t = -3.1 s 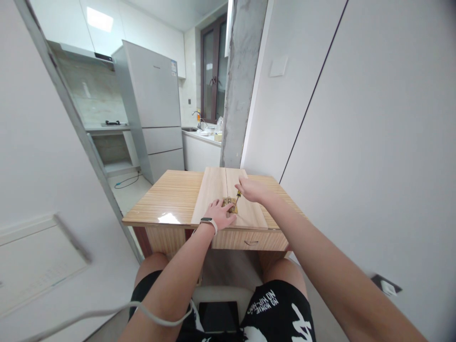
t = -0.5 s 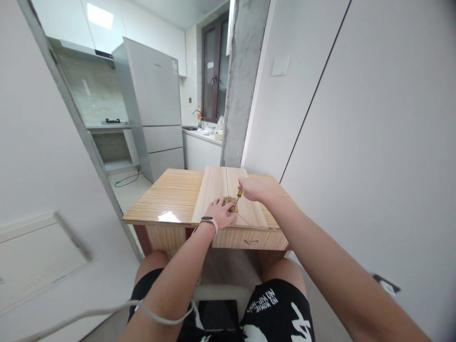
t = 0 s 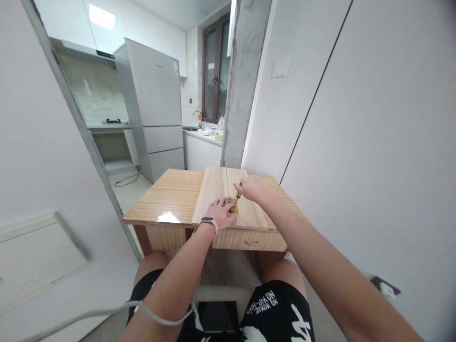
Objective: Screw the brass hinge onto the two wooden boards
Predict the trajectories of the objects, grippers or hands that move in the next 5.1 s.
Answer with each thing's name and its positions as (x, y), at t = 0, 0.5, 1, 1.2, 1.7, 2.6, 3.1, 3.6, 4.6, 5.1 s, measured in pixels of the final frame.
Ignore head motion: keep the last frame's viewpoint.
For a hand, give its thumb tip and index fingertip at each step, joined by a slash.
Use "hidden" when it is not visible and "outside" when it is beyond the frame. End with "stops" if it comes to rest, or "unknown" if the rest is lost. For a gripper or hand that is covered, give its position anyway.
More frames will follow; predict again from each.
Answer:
right hand: (235, 184)/(243, 188) (239, 190)/(238, 190) (237, 188)/(244, 189) (235, 188)/(243, 189) (238, 190)/(243, 190) (238, 185)/(246, 189) (241, 188)/(243, 185) (244, 187)/(246, 187) (241, 190)/(239, 189) (239, 188)/(244, 189)

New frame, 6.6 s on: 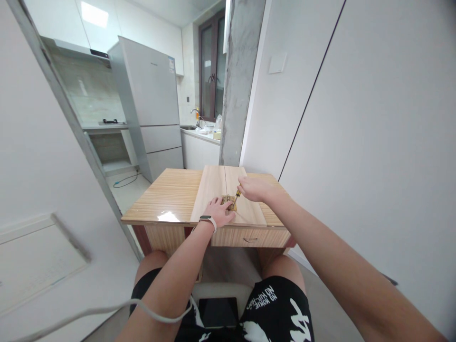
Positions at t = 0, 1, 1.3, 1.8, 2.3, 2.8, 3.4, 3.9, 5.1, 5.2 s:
right hand: (239, 187)/(241, 187) (238, 187)/(239, 186) (239, 187)/(242, 185) (239, 186)/(241, 184) (241, 189)/(244, 188) (237, 185)/(241, 185) (239, 190)/(240, 188) (235, 185)/(240, 184) (233, 191)/(235, 186) (233, 195)/(230, 188)

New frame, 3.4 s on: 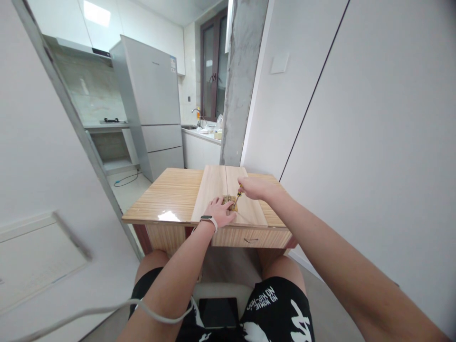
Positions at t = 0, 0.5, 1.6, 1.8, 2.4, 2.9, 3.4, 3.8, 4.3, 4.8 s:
yellow and black screwdriver: (239, 193) (238, 194) (235, 194) (235, 195) (250, 191) (261, 188) (277, 209) (278, 208) (279, 208) hidden
left hand: (236, 214)/(233, 203) (236, 214)/(234, 203) (236, 214)/(234, 203) (236, 214)/(233, 203) (236, 214)/(233, 203) (236, 214)/(233, 203) (236, 214)/(233, 199) (225, 201)/(219, 191) (205, 196)/(200, 197) (208, 195)/(203, 198)
right hand: (240, 190)/(241, 188) (236, 185)/(241, 184) (234, 191)/(236, 187) (234, 195)/(231, 188) unknown

